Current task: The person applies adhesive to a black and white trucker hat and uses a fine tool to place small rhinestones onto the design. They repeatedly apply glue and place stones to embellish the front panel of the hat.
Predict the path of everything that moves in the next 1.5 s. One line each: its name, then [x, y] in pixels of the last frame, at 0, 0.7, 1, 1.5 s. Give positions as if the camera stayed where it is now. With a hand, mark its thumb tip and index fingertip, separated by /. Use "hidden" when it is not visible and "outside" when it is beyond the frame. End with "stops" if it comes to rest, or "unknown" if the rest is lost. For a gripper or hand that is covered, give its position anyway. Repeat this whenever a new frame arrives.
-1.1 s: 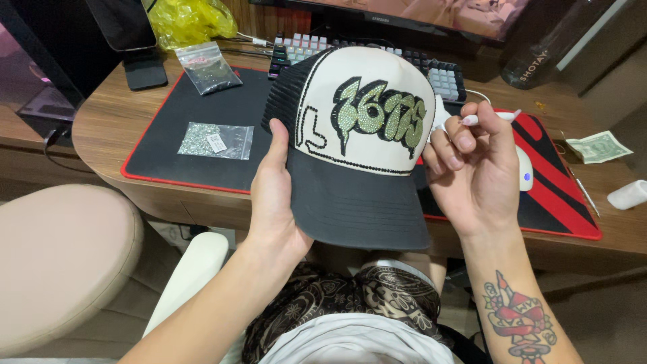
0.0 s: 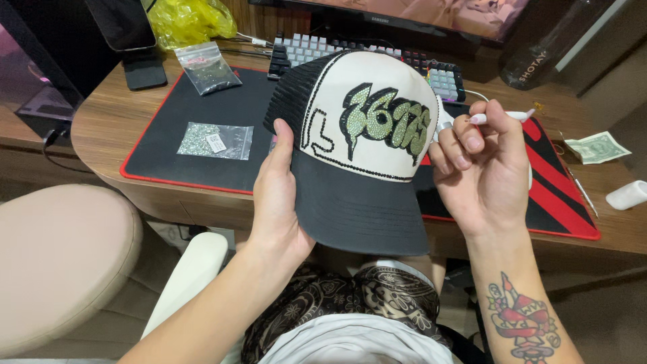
black and white trucker hat: [356, 148] [356, 149] [355, 147] [331, 139]
white rhinestone picker pen: [500, 117] [501, 118] [505, 118] [498, 177]
left hand: [277, 123]/[312, 121] [279, 124]/[312, 119] [277, 123]/[309, 118] [255, 129]/[295, 119]
right hand: [488, 104]/[479, 123] [489, 105]/[480, 123] [489, 109]/[476, 118] [441, 169]/[437, 177]

